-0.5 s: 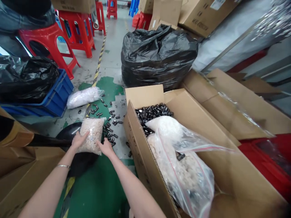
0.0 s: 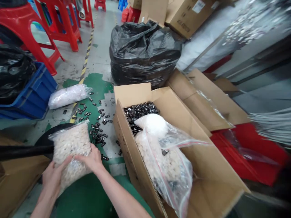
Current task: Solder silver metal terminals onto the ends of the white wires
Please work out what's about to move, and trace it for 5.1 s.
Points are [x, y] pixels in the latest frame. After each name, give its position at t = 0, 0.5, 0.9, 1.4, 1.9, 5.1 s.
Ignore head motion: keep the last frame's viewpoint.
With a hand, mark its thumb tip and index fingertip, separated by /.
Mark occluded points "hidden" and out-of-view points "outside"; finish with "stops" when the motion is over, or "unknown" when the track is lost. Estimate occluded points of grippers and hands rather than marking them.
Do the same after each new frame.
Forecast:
clear bag of beige plastic parts: [72, 151] [193, 155] [186, 151] stops
right hand: [75, 155]/[85, 146] [238, 194]/[236, 165] [143, 176]/[135, 172] [116, 162]/[119, 157] [116, 159]/[119, 155] [130, 107]/[132, 107]

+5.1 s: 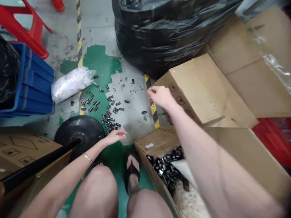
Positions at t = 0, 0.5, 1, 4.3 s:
left hand: [129, 139]/[129, 136] [113, 143]/[111, 138] [115, 130]/[113, 128] [81, 105]/[77, 105]

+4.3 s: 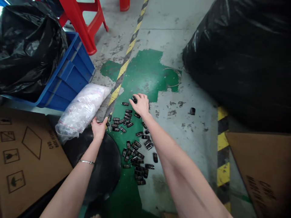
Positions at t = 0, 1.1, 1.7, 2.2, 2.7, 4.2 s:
bunch of small black plastic parts: [135, 154] [135, 143] outside [136, 151] [136, 151] hidden
right hand: [129, 101]/[132, 96] [126, 127]/[129, 124] unknown

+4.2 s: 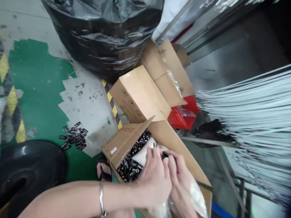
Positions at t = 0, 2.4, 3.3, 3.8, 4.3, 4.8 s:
bunch of small black plastic parts: [164, 157] [70, 143] [70, 143] [58, 133] [56, 136] [63, 134]
left hand: [166, 164]/[170, 159] [60, 105]/[58, 101] [67, 126]/[64, 119] [70, 126]/[69, 122] [71, 133]/[69, 128] [75, 136]/[73, 132]

